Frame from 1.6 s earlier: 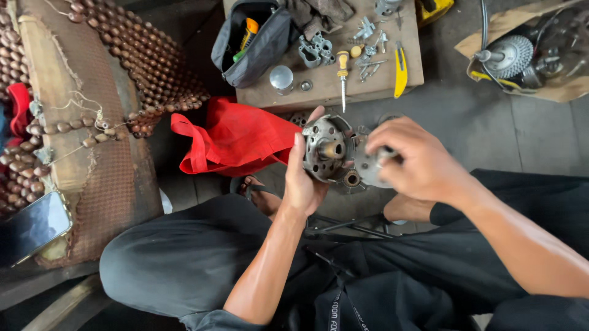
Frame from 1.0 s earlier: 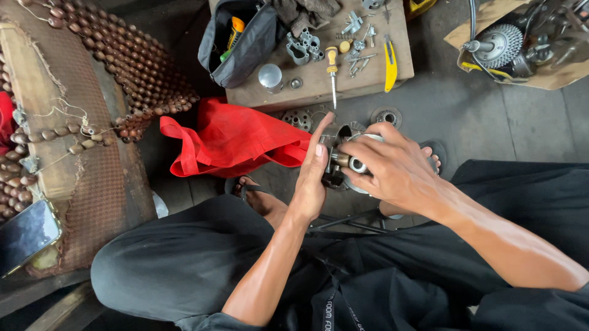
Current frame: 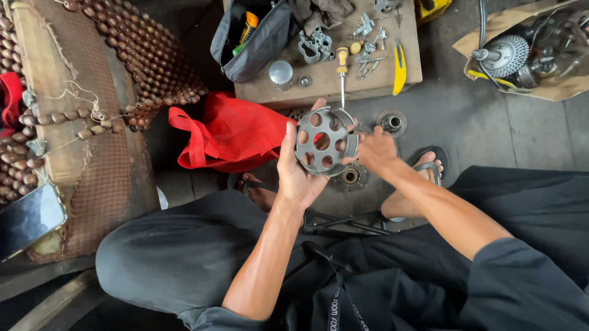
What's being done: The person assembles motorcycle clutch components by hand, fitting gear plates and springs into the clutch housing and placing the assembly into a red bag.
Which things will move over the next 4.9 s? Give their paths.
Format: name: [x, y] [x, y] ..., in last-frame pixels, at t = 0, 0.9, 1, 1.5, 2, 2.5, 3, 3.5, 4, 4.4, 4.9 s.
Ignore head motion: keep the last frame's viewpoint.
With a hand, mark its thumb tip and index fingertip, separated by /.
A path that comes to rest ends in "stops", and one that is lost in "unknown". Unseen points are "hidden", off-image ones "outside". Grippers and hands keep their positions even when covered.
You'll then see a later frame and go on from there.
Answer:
perforated steel clutch basket: [325, 141] [339, 155] [341, 157] [340, 159] [327, 141] [312, 134] [311, 134] [312, 136] [314, 134] [334, 147] [331, 162]
silver drive plate with hub: [358, 145] [350, 157] [348, 158] [346, 161] [329, 143] [312, 136] [311, 135] [313, 138] [315, 135] [337, 147] hidden
rusty clutch gear hub plate: [350, 176] [350, 176] [350, 176] [350, 176] [350, 176] [350, 176] [350, 176] [353, 177] [367, 168] [390, 160] [344, 172]
stack of clutch friction rings: [350, 182] [350, 182] [350, 182] [350, 182] [350, 182] [350, 182] [350, 182] [349, 183] [357, 170] [373, 160] [317, 176]
left hand: [289, 116]/[323, 98] [308, 130]/[352, 114] [309, 136]/[350, 117] [313, 136]/[354, 117] [287, 122]/[330, 100] [271, 119]/[313, 96] [268, 118]/[309, 95] [272, 118]/[315, 98] [274, 116]/[313, 98] [303, 128]/[339, 113] [316, 140]/[357, 124]
right hand: [359, 154]/[363, 138] [339, 181]/[355, 151] [335, 179]/[348, 152] [334, 178]/[344, 151] [420, 88]/[412, 79] [355, 160]/[349, 154] [353, 182]/[348, 173] [350, 186]/[348, 174] [370, 178]/[366, 158] [394, 171]/[395, 146] [364, 176]/[362, 154]

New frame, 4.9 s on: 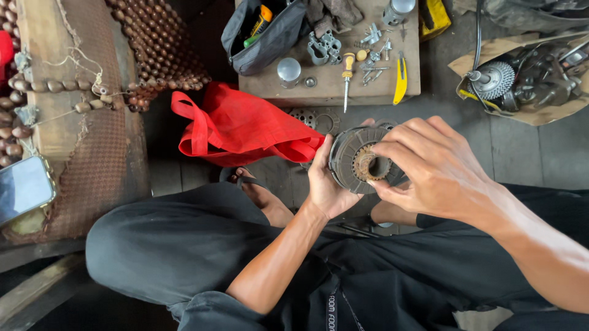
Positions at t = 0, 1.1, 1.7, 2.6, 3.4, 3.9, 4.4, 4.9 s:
rusty clutch gear hub plate: [372, 164] [375, 171] [378, 174] [404, 145] [408, 158] [415, 159] [413, 160] [394, 157]
stack of clutch friction rings: [361, 161] [365, 168] [378, 169] [421, 143] [429, 153] [445, 151] [441, 151] [423, 149]
left hand: [330, 135]/[371, 123] [338, 139]/[376, 129] [339, 144]/[379, 132] [367, 151]/[346, 122] [371, 163]/[347, 124] [374, 166]/[355, 128] [374, 171]/[348, 123] [369, 167]/[340, 123]
right hand: [377, 173]/[379, 151] [375, 184]/[378, 157] [371, 187]/[377, 163] [427, 135]/[401, 110] [376, 188]/[386, 129] [370, 188]/[394, 129] [372, 190]/[395, 126] [366, 186]/[403, 127]

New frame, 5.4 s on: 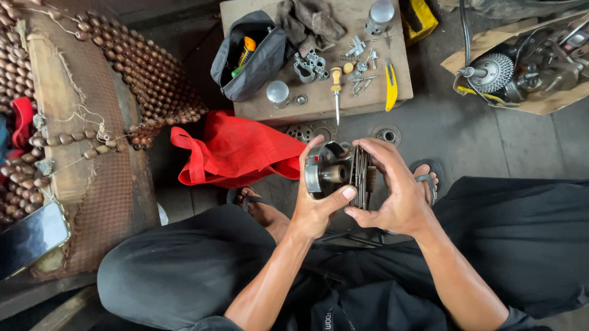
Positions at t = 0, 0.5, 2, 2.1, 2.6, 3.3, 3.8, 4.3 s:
perforated steel clutch basket: [325, 169] [319, 168] [324, 177] [322, 176] [331, 177] [329, 175] [314, 156] [311, 156]
rusty clutch gear hub plate: [368, 177] [352, 173] [336, 184] [333, 181] [338, 180] [338, 181] [319, 160] [315, 159]
stack of clutch friction rings: [360, 177] [374, 174] [368, 183] [365, 184] [392, 190] [376, 187] [401, 164] hidden
left hand: [354, 194]/[320, 138] [347, 189]/[318, 138] [309, 179]/[332, 139] [314, 185]/[329, 138] [321, 185]/[333, 147] [318, 168]/[334, 169] [297, 159]/[305, 144] [296, 156]/[305, 143]
right hand: [345, 208]/[364, 141] [362, 208]/[367, 138] [349, 208]/[347, 173] [345, 208]/[345, 171] [368, 205]/[374, 166] [344, 202]/[353, 169] [380, 161]/[393, 124] [343, 177]/[353, 149]

